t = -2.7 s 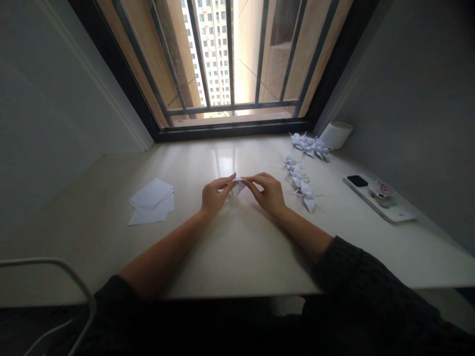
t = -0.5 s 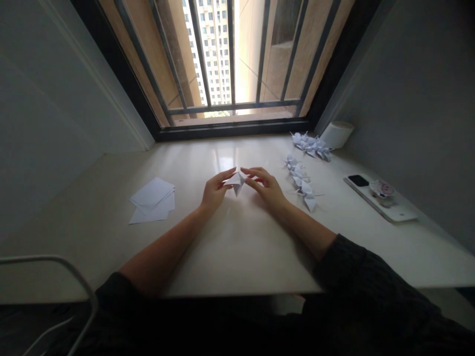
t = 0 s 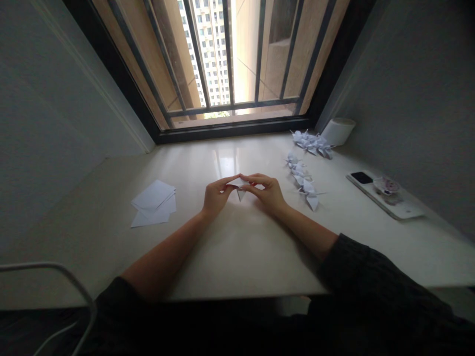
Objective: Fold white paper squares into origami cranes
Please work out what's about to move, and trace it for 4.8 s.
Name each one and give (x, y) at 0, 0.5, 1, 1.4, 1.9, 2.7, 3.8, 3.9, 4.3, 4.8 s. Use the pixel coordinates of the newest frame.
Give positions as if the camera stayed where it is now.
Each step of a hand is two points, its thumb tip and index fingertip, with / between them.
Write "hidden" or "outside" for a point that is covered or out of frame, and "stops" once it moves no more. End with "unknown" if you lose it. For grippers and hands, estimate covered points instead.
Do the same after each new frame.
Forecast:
left hand: (236, 186)/(238, 175) (236, 186)/(242, 175) (240, 189)/(242, 180) (240, 189)/(243, 182) (239, 189)/(242, 181) (241, 189)/(243, 181) (240, 187)/(241, 182) (240, 187)/(240, 182) (241, 188)/(233, 166) (238, 184)/(240, 177)

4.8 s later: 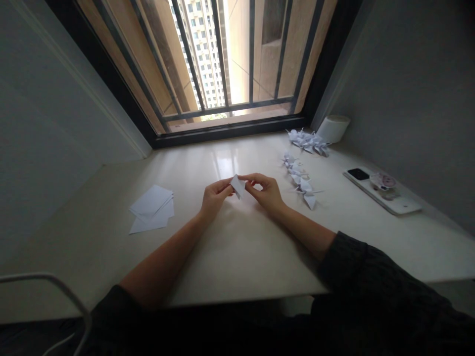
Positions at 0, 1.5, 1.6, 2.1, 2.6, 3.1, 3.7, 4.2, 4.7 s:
left hand: (235, 186)/(237, 179) (235, 189)/(240, 186) (235, 188)/(239, 184) (236, 188)/(234, 172) (235, 186)/(235, 182) (238, 187)/(235, 178) (237, 186)/(237, 190) (235, 184)/(237, 187) (226, 178)/(230, 180)
right hand: (244, 184)/(239, 178) (242, 190)/(232, 184) (242, 189)/(235, 183) (243, 186)/(242, 182) (241, 183)/(240, 180) (242, 183)/(240, 178) (241, 187)/(234, 180) (238, 188)/(242, 196) (235, 192)/(240, 199)

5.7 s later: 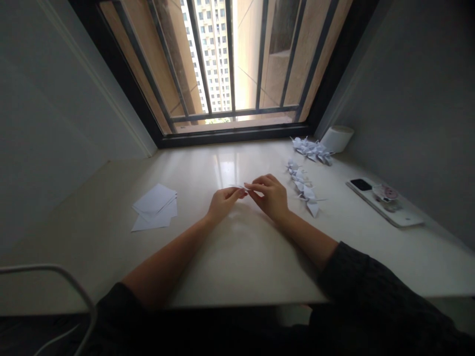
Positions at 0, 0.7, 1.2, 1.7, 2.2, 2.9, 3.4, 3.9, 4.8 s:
partly folded white paper crane: (240, 189) (236, 186) (237, 186) (237, 186) (236, 181) (233, 181) (239, 185) (242, 190) (241, 189)
left hand: (244, 190)/(247, 194) (238, 185)/(241, 187) (237, 184)/(239, 188) (234, 183)/(234, 195) (232, 180)/(236, 183) (237, 187)/(234, 176) (243, 193)/(240, 183) (246, 197)/(244, 187) (244, 192)/(242, 188)
right hand: (248, 188)/(244, 188) (243, 192)/(243, 185) (247, 185)/(245, 183) (240, 195)/(241, 182) (247, 189)/(243, 189) (242, 192)/(244, 193) (246, 193)/(242, 181) (248, 195)/(238, 182) (255, 185)/(249, 180)

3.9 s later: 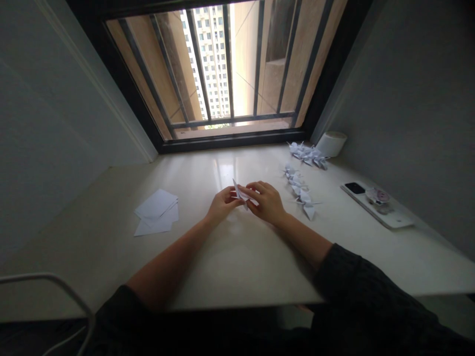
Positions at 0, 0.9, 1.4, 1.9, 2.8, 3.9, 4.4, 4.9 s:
left hand: (245, 202)/(243, 192) (243, 197)/(241, 192) (239, 193)/(233, 179) (242, 199)/(226, 175) (238, 195)/(237, 186) (238, 195)/(234, 178) (234, 191)/(236, 180) (237, 195)/(240, 182)
right hand: (247, 199)/(238, 187) (253, 190)/(248, 185) (253, 192)/(244, 183) (251, 192)/(242, 185) (246, 194)/(243, 185) (247, 194)/(241, 186) (244, 192)/(240, 187) (241, 198)/(242, 188)

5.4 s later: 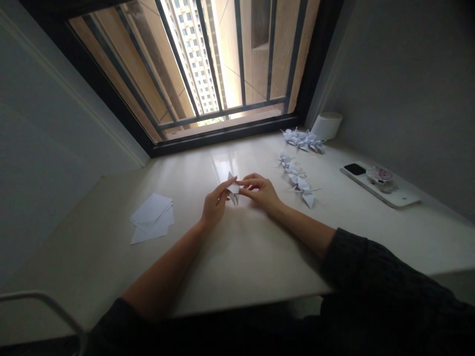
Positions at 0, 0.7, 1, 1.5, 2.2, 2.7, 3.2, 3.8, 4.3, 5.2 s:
left hand: (227, 191)/(234, 178) (238, 196)/(237, 181) (235, 193)/(235, 180) (236, 193)/(230, 174) (235, 194)/(232, 175) (234, 192)/(228, 173) (235, 193)/(228, 173) (233, 190)/(232, 184) (236, 191)/(231, 182) (230, 186)/(233, 189)
right hand: (237, 190)/(236, 183) (237, 191)/(236, 185) (237, 190)/(236, 187) (239, 191)/(231, 183) (239, 194)/(228, 189) (236, 192)/(235, 186) (236, 191)/(236, 187) (238, 188)/(239, 185) (240, 185)/(239, 180) (236, 189)/(235, 188)

